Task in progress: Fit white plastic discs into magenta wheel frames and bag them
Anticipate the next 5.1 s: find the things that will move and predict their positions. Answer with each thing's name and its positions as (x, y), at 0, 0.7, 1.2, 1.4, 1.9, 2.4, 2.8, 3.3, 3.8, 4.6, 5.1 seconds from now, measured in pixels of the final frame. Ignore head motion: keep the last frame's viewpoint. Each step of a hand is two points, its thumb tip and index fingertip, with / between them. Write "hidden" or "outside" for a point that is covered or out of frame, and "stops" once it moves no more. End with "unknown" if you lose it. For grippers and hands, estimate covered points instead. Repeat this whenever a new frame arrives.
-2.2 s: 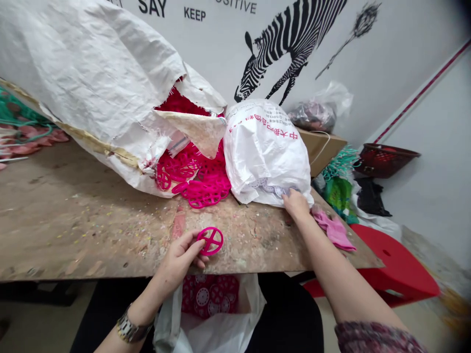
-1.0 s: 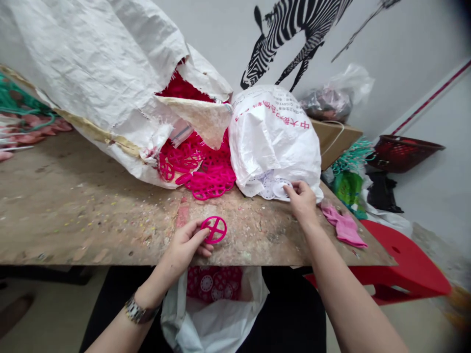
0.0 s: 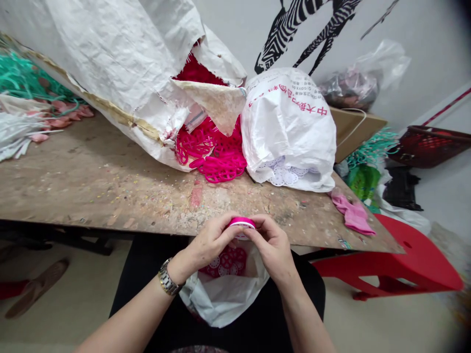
magenta wheel frame: (241, 222) (245, 223) (241, 233) (241, 241) (246, 253) hidden hidden hidden hidden hidden hidden
white perforated plastic disc: (241, 227) (245, 225) (241, 235) (241, 243) (246, 255) hidden hidden hidden hidden hidden hidden
white perforated plastic disc: hidden hidden hidden hidden hidden hidden hidden hidden hidden (290, 179) (256, 208)
left hand: (242, 226)/(247, 229) (244, 230)/(248, 222) (243, 243)/(248, 227) (241, 252)/(246, 228) (244, 261)/(251, 236) (225, 188)/(225, 181) (228, 181)/(228, 182) (232, 201)/(231, 203) (233, 208)/(233, 207) stops
right hand: (245, 227)/(244, 225) (249, 229)/(246, 221) (244, 239)/(241, 231) (244, 249)/(241, 236) (248, 259)/(244, 244) (244, 268)/(238, 256) (239, 278)/(229, 268) (252, 215)/(250, 205) (251, 198)/(247, 198) (289, 178)/(293, 175) (262, 202)/(267, 208)

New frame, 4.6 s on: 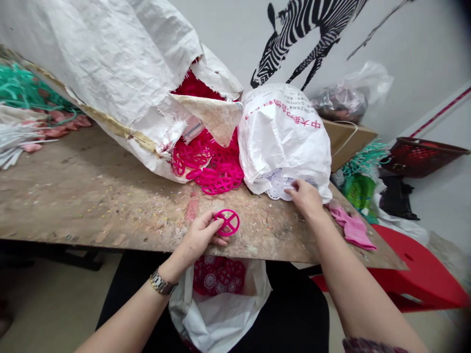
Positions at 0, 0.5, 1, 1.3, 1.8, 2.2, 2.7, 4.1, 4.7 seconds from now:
magenta wheel frame: (227, 222) (228, 222) (234, 230) (240, 239) (240, 239) (241, 239) (238, 286) hidden hidden
white perforated plastic disc: (288, 190) (254, 223) (235, 235) (240, 247) (240, 242) (241, 242) (236, 290) hidden hidden
left hand: (227, 219)/(226, 218) (230, 222)/(229, 218) (235, 236)/(239, 230) (238, 242)/(242, 245) (238, 246)/(243, 232) (237, 247)/(243, 229) (230, 212)/(230, 201) (231, 223)/(231, 220) (229, 217)/(227, 213)
right hand: (286, 189)/(291, 187) (260, 217)/(265, 223) (241, 233)/(240, 227) (244, 239)/(239, 241) (245, 240)/(241, 235) (243, 246)/(243, 233) (240, 286)/(235, 273) (263, 202)/(264, 201) (278, 191)/(281, 189)

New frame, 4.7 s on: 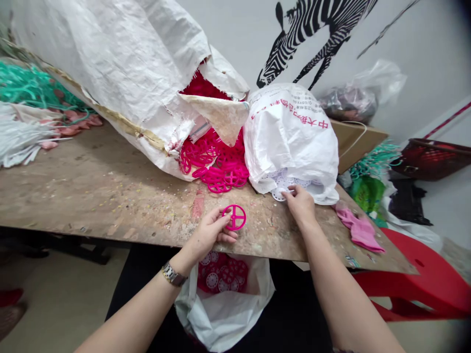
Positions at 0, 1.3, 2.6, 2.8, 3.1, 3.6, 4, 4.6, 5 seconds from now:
magenta wheel frame: (233, 217) (247, 234) (253, 250) (255, 261) (241, 286) hidden hidden hidden hidden
white perforated plastic disc: (282, 193) (247, 241) (253, 253) (255, 264) (240, 289) hidden hidden hidden hidden
magenta wheel frame: hidden hidden hidden hidden hidden (227, 198) (243, 233) (238, 221) (236, 220)
left hand: (235, 215)/(233, 210) (245, 239)/(252, 237) (248, 260)/(255, 234) (251, 262)/(257, 238) (219, 198)/(224, 196) (224, 204)/(224, 207) (238, 225)/(235, 230) (238, 218)/(238, 219) (235, 216)/(235, 216)
right hand: (283, 191)/(286, 189) (252, 239)/(249, 236) (254, 251)/(252, 245) (255, 262)/(252, 255) (252, 286)/(248, 273) (253, 274)/(244, 265) (251, 225)/(247, 223) (282, 191)/(282, 190) (278, 186)/(287, 182)

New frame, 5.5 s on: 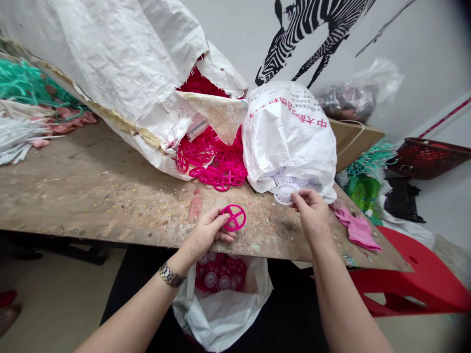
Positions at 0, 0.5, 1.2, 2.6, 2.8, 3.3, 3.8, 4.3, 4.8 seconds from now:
magenta wheel frame: (233, 218) (235, 223) (243, 234) (247, 279) hidden hidden hidden hidden hidden
white perforated plastic disc: (286, 194) (242, 227) (243, 241) (246, 282) hidden hidden hidden hidden hidden
magenta wheel frame: hidden hidden hidden hidden hidden hidden (253, 237) (245, 229) (241, 223)
left hand: (231, 215)/(232, 214) (238, 227)/(241, 220) (242, 238)/(245, 241) (238, 213)/(240, 206) (231, 188)/(230, 186) (233, 187)/(233, 188) (246, 248)/(254, 244) (243, 225)/(245, 223) (242, 220)/(238, 218)
right hand: (291, 192)/(293, 195) (249, 223)/(251, 228) (249, 234)/(245, 235) (248, 276)/(244, 275) (246, 287)/(241, 275) (239, 302)/(229, 293) (262, 230)/(258, 227) (261, 221)/(256, 220) (278, 178)/(290, 181)

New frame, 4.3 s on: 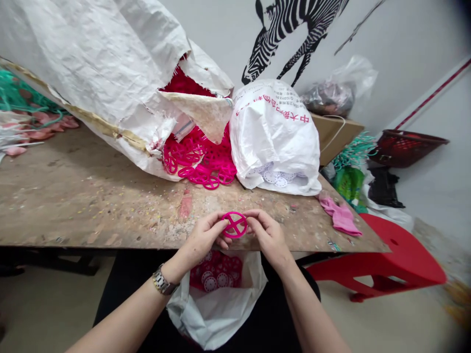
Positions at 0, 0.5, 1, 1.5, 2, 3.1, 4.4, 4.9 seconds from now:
magenta wheel frame: (234, 225) (230, 219) (229, 219) (229, 219) (229, 219) (237, 231) (236, 231) (239, 238)
white perforated plastic disc: hidden hidden hidden hidden hidden (241, 226) (237, 237) (239, 245)
left hand: (231, 220)/(234, 219) (230, 216)/(228, 215) (229, 215)/(227, 214) (228, 215)/(227, 214) (229, 216)/(227, 215) (232, 228)/(234, 228) (233, 235)/(238, 231) (238, 239)/(240, 245)
right hand: (249, 215)/(244, 215) (266, 174)/(278, 176) (267, 171)/(278, 172) (277, 174)/(276, 172) (282, 184)/(275, 183) (251, 229)/(243, 224) (245, 232)/(249, 228) (244, 239)/(240, 238)

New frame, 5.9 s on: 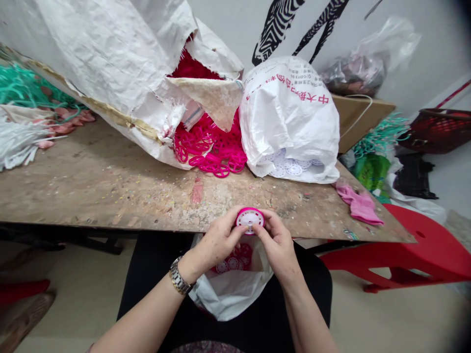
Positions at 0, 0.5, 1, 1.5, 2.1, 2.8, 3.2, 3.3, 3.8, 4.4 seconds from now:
magenta wheel frame: (249, 219) (257, 246) hidden hidden hidden hidden hidden hidden hidden hidden
white perforated plastic disc: (249, 222) (256, 248) hidden hidden hidden hidden hidden hidden hidden hidden
magenta wheel frame: hidden hidden hidden (232, 196) (229, 202) (230, 202) (229, 198) (229, 199) (237, 210) (243, 220)
white perforated plastic disc: hidden hidden hidden hidden hidden hidden (284, 176) (274, 186) (242, 213) (244, 227)
left hand: (249, 227)/(253, 212) (251, 233)/(256, 216) (226, 174)/(225, 177) (231, 199)/(230, 206) (224, 201)/(226, 191) (231, 198)/(232, 197) (228, 197)/(230, 191) (229, 198)/(230, 191) (243, 213)/(246, 206) (243, 221)/(246, 225)
right hand: (253, 224)/(252, 214) (254, 245)/(250, 240) (247, 270)/(237, 256) (255, 222)/(246, 210) (237, 205)/(234, 209) (273, 170)/(281, 167) (286, 171)/(289, 175) (279, 179)/(283, 183) (247, 208)/(250, 206) (248, 220)/(247, 223)

